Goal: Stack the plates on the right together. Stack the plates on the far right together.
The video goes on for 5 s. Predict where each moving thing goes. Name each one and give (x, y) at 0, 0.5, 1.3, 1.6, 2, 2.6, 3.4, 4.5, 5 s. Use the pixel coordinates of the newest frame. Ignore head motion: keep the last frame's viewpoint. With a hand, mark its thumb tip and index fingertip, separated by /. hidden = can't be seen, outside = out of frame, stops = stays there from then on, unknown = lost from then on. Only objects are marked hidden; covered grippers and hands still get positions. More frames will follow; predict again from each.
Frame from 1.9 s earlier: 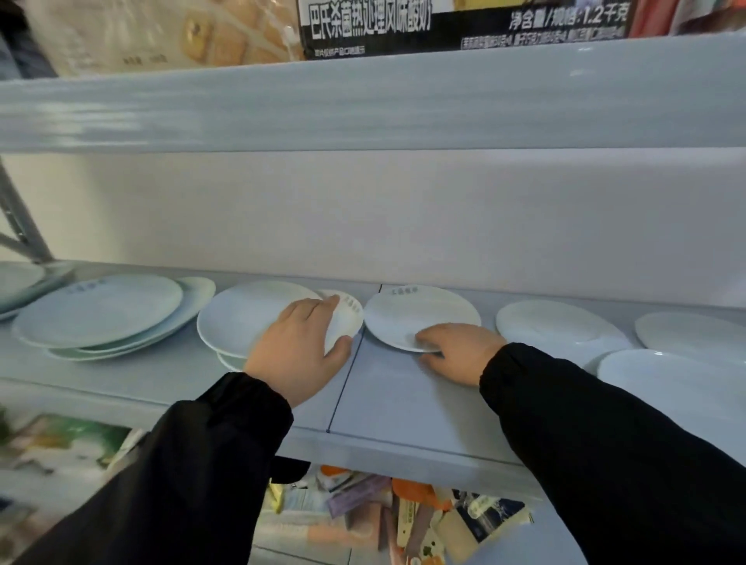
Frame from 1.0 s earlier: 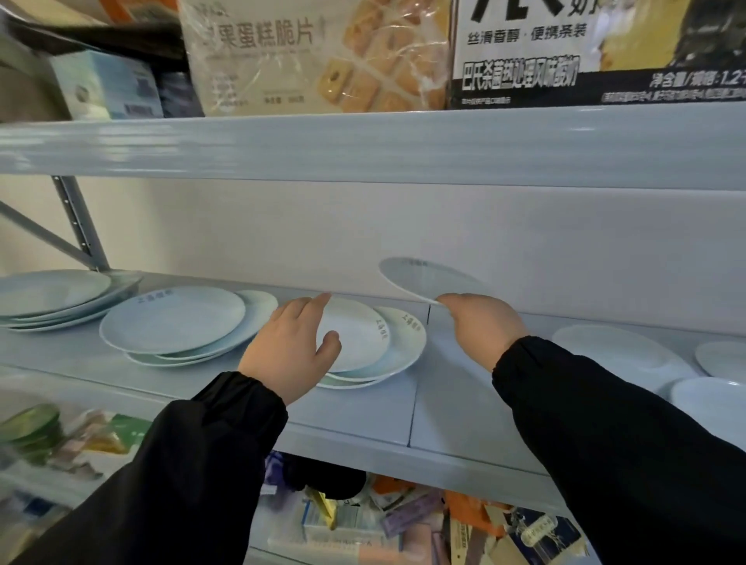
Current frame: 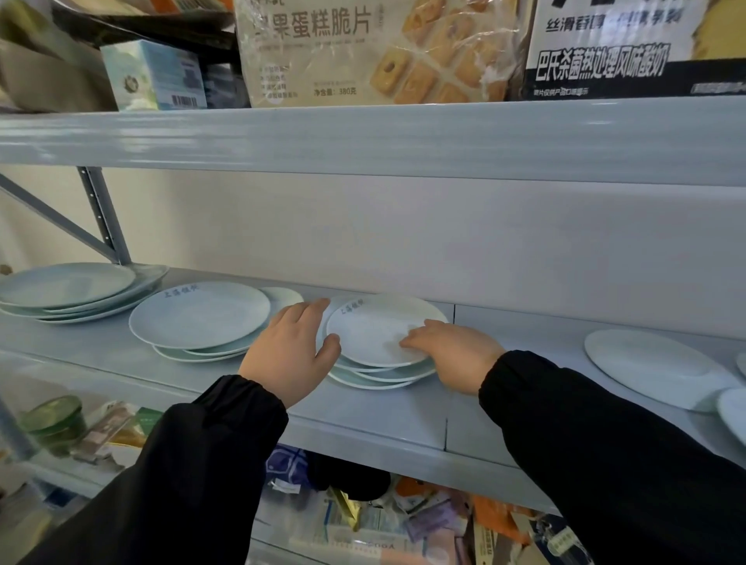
round white plate: (735, 415) (735, 415) (735, 415) (735, 415) (735, 415) outside (624, 417) (548, 373) (548, 373)
round white plate: (661, 368) (661, 368) (661, 368) (661, 368) (661, 368) (661, 368) (661, 368) (669, 365) outside
left hand: (332, 330)/(323, 294) (366, 327)/(358, 293) (568, 369)/(556, 323) (707, 409)/(674, 353) outside outside (601, 450)/(615, 451) (581, 408)/(577, 362) (673, 417)/(645, 364)
right hand: (450, 353)/(399, 337) (426, 358)/(423, 312) (656, 430)/(663, 378) outside outside outside (737, 389)/(733, 357) (656, 405)/(665, 358) outside/(745, 432)

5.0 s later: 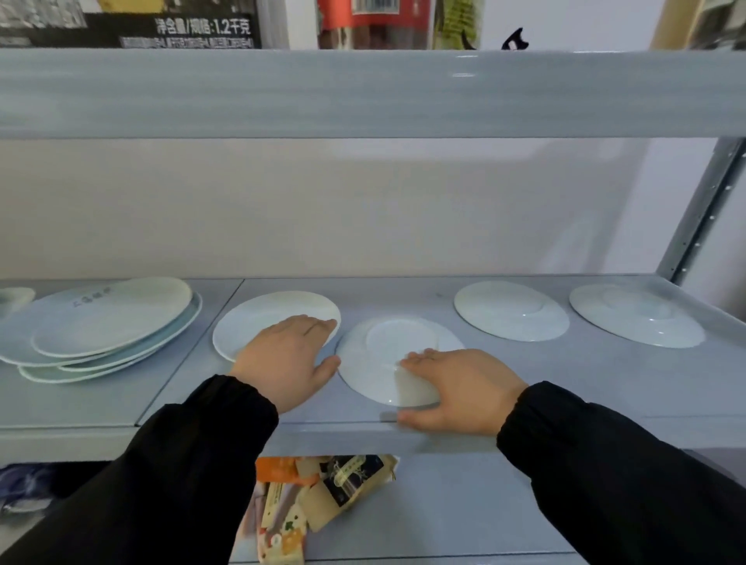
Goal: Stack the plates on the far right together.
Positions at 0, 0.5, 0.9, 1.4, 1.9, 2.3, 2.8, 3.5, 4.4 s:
round white plate: (400, 360) (406, 391) (400, 310) (328, 264) (296, 313) (290, 320) stops
left hand: (338, 350)/(333, 309) (317, 365)/(302, 326) (275, 366)/(267, 326) (225, 359)/(225, 321) (202, 370)/(213, 331) (206, 370)/(217, 330) (253, 349)/(267, 314) (476, 349)/(475, 311) (544, 344)/(520, 299)
right hand: (395, 414)/(399, 350) (426, 442)/(412, 397) (434, 305)/(412, 284) (368, 271)/(359, 251) (338, 307)/(329, 291) (327, 317)/(320, 302) (335, 325)/(357, 286) (534, 347)/(550, 302) (583, 351)/(575, 304)

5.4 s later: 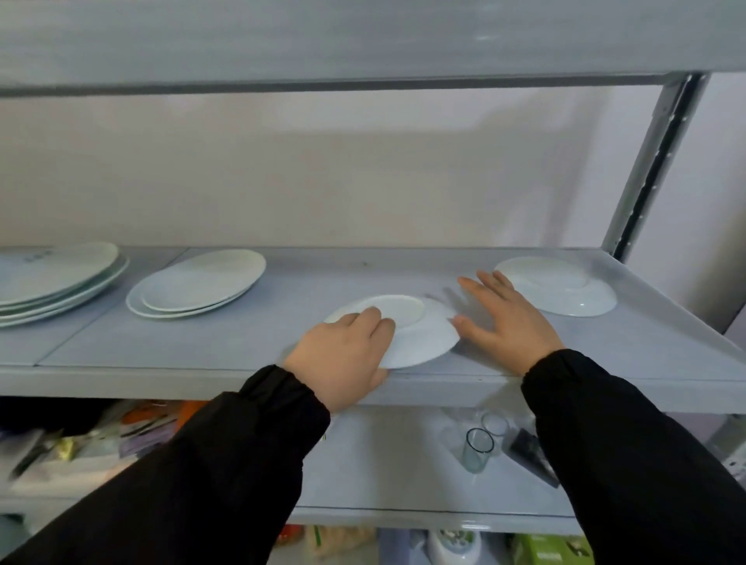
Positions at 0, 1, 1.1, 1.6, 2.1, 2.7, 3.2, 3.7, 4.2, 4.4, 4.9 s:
round white plate: (393, 331) (389, 297) stops
white plate with blue lettering: (556, 285) (556, 285) (556, 285) (556, 285) (552, 285) (519, 328) (517, 332) (515, 331) (518, 331) (527, 319) (537, 325)
left hand: (366, 378)/(369, 343) (354, 300)/(353, 294) (355, 299)/(354, 307) (349, 300)/(342, 282) (353, 288)/(342, 274) (353, 288)/(341, 275) (352, 291)/(339, 276) (350, 289)/(338, 276) (350, 289)/(338, 274) (351, 290)/(339, 275) (450, 304)/(451, 276)
right hand: (458, 316)/(461, 278) (457, 315)/(462, 276) (458, 316)/(463, 276) (460, 318)/(467, 278) (504, 303)/(530, 270) (479, 374)/(502, 323) (512, 394)/(508, 337) (516, 400)/(516, 319) (526, 397)/(526, 337) (531, 371)/(539, 308) (571, 293)/(572, 301)

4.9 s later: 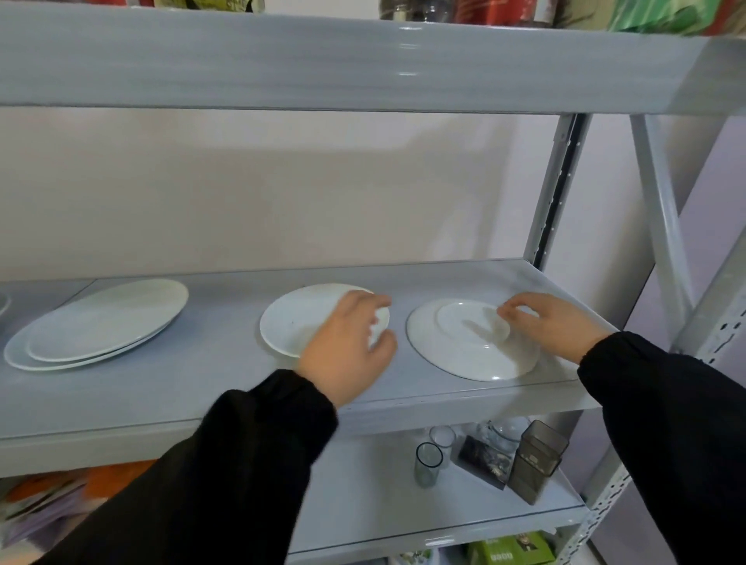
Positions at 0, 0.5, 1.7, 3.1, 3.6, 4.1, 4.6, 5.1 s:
round white plate: (323, 320) (323, 320) (323, 320) (323, 320) (323, 320) (326, 320) (196, 237) (59, 299)
white plate with blue lettering: (472, 338) (476, 343) (185, 257) (106, 317) stops
left hand: (388, 327)/(387, 298) (482, 404)/(446, 323) (129, 272)/(159, 279) outside (119, 314)/(130, 302) (294, 351)/(323, 342) (141, 297)/(180, 267) outside/(28, 336)
right hand: (499, 306)/(501, 313) (523, 310)/(516, 322) (246, 305)/(200, 289) (139, 344)/(130, 333) (203, 347)/(212, 283) (305, 343)/(310, 283) (189, 302)/(194, 220) (69, 335)/(86, 262)

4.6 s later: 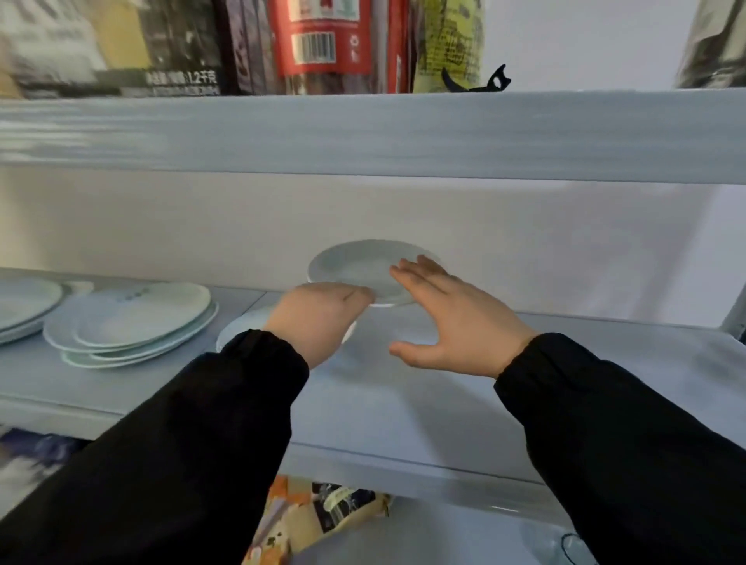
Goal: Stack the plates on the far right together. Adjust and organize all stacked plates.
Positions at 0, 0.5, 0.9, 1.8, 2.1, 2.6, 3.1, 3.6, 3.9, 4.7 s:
round white plate: (268, 334) (268, 334) (268, 334) (268, 334) (268, 334) (268, 334) (268, 334) (268, 334) (268, 334) (275, 349)
round white plate: (375, 273) (254, 311) (253, 324) (254, 323) (254, 323) (254, 323) (254, 323) (254, 323) (254, 323) (274, 326)
white plate with blue lettering: (305, 325) (305, 325) (305, 325) (305, 325) (305, 325) (305, 325) (305, 325) (305, 325) (305, 325) (290, 336)
left hand: (327, 324)/(362, 300) (199, 362)/(233, 340) (211, 376)/(240, 359) (220, 366)/(225, 325) (176, 361)/(170, 313) (137, 361)/(116, 314) outside (51, 365)/(49, 322) (178, 344)/(173, 304) (238, 354)/(226, 316)
right hand: (393, 345)/(393, 263) (280, 353)/(290, 287) (277, 361)/(291, 305) (281, 364)/(288, 304) (271, 365)/(275, 298) (250, 365)/(265, 299) (86, 354)/(116, 289) (216, 317)/(254, 279) (308, 332)/(341, 299) (295, 348)/(319, 312)

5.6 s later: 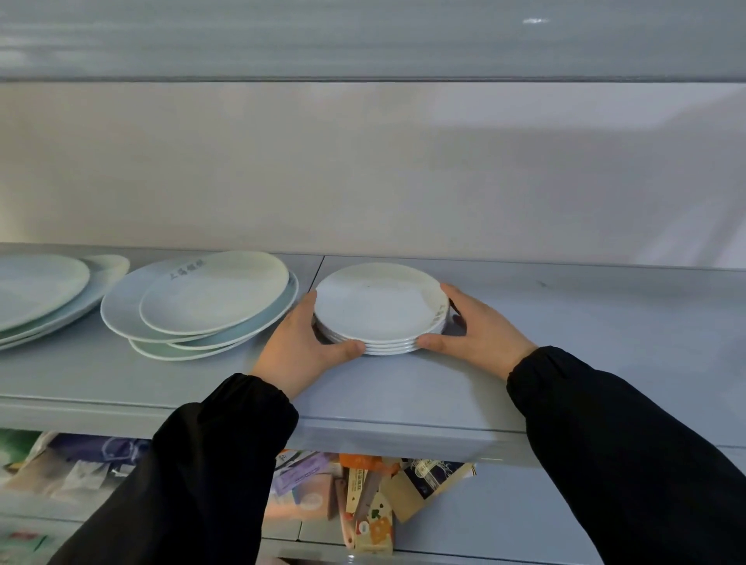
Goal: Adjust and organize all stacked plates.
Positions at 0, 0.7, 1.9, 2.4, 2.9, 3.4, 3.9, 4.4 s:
round white plate: (381, 320) (385, 325) (555, 372) (566, 377) (582, 384) (578, 384) (582, 378) (582, 378)
round white plate: (381, 315) (386, 318) (556, 365) (567, 370) (582, 377) (578, 377) (583, 371) (583, 371)
round white plate: (381, 302) (386, 305) (562, 352) (573, 358) (587, 364) (581, 363) (585, 357) (585, 357)
white plate with blue lettering: (382, 309) (385, 312) (565, 361) (577, 367) (590, 373) (583, 371) (585, 365) (585, 365)
left hand: (367, 345)/(340, 294) (364, 354)/(328, 300) (531, 411)/(470, 337) (538, 416)/(505, 331) (566, 421)/(541, 347) (554, 412)/(518, 335) (502, 394)/(438, 317) (242, 372)/(207, 302)
right hand: (415, 338)/(426, 286) (423, 350)/(428, 297) (625, 416)/(630, 350) (648, 421)/(621, 352) (639, 418)/(624, 344) (641, 419)/(627, 354) (647, 385)/(640, 333) (438, 367)/(465, 271)

